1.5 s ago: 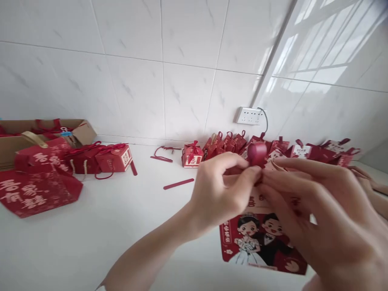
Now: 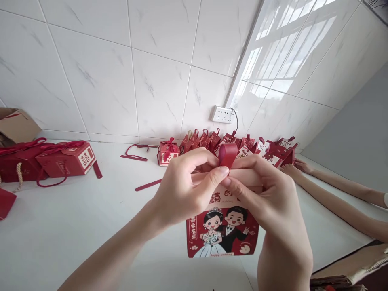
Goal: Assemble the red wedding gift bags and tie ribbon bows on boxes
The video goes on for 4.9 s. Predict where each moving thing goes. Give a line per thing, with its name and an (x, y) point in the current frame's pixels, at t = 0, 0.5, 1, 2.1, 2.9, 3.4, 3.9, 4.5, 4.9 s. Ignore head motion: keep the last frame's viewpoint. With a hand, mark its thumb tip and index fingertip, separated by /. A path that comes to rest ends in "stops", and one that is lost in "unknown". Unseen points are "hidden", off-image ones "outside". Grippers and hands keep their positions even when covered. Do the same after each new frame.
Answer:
red gift bag with cartoon bride and groom: (223, 215) (227, 218) (225, 211) (216, 206) (199, 217) (209, 215) (219, 213) (223, 212) (232, 198)
left hand: (226, 170)/(222, 180) (231, 175)/(234, 172) (226, 175)/(232, 167) (227, 171)/(220, 160) (235, 202)/(233, 187) unknown
right hand: (224, 178)/(229, 176) (235, 173)/(235, 175) (234, 175)/(237, 174) (228, 158)/(231, 171) unknown

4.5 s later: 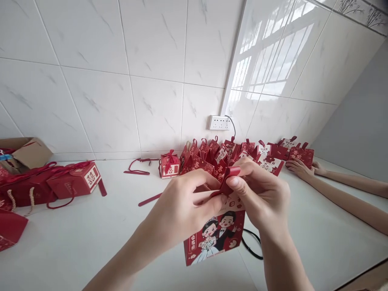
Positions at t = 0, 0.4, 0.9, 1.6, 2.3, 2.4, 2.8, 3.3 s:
red gift bag with cartoon bride and groom: (215, 222) (224, 207) (267, 246) (219, 229) (217, 214) (215, 216) (212, 190) outside
left hand: (229, 199)/(228, 198) (221, 195)/(224, 203) (234, 198)/(218, 180) (223, 194)/(222, 208) (218, 180)/(217, 185) (216, 180)/(215, 187) (208, 186)/(213, 193) unknown
right hand: (225, 176)/(228, 185) (227, 181)/(228, 188) (261, 162)/(246, 178) (250, 163)/(231, 168) (228, 177)/(227, 181) (226, 180)/(224, 183) (227, 187)/(225, 172) unknown

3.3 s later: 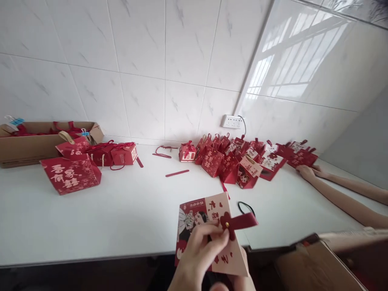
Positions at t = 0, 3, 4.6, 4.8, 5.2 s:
left hand: (227, 273)/(232, 235) outside (216, 244)/(217, 243) (170, 232)/(174, 227) (167, 229)/(165, 221)

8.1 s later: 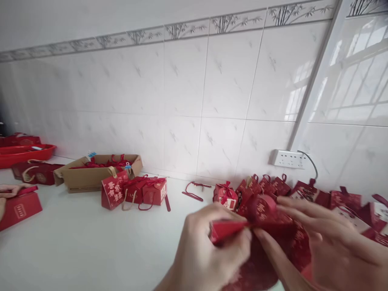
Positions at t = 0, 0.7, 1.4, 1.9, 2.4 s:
red floral gift bag with gold characters: (258, 252) (239, 249) (256, 219) (248, 266) (244, 260)
left hand: (248, 230)/(251, 231) (241, 215)/(242, 224) (245, 222)/(250, 219) (247, 217)/(239, 232) (249, 221)/(249, 226)

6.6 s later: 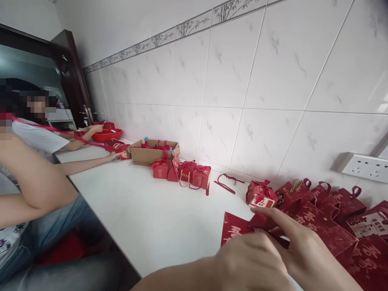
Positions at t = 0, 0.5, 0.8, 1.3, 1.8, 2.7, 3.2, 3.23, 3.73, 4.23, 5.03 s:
red floral gift bag with gold characters: (249, 234) (228, 290) outside (199, 266) (191, 274) outside outside outside hidden hidden hidden
right hand: (259, 228)/(251, 215) (235, 255)/(233, 256) (229, 269)/(232, 266) (210, 265)/(227, 240) (192, 282)/(200, 258) outside/(211, 276) outside outside unknown

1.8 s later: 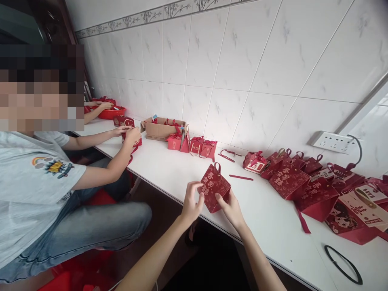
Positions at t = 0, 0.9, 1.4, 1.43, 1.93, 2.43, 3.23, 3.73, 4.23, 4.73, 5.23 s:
red floral gift bag with gold characters: (214, 189) (217, 195) (240, 231) (242, 233) (249, 250) (241, 248) (247, 233) (253, 224) (255, 210) (256, 213) (252, 207)
left hand: (201, 191)/(203, 184) (182, 173)/(184, 171) (240, 180)/(236, 182) (240, 180)/(235, 183) (234, 181)/(238, 188) (247, 199)/(235, 200) (248, 201)/(249, 198) (256, 194)/(250, 200) (259, 198)/(261, 194) (259, 221)/(261, 199) (251, 219)/(251, 197)
right hand: (216, 191)/(217, 185) (228, 193)/(225, 190) (252, 210)/(239, 205) (253, 211)/(240, 207) (264, 226)/(246, 221) (249, 214)/(234, 214) (253, 207)/(260, 204) (255, 208)/(261, 199) (255, 208)/(269, 194) (244, 220)/(261, 199) (251, 217)/(254, 202)

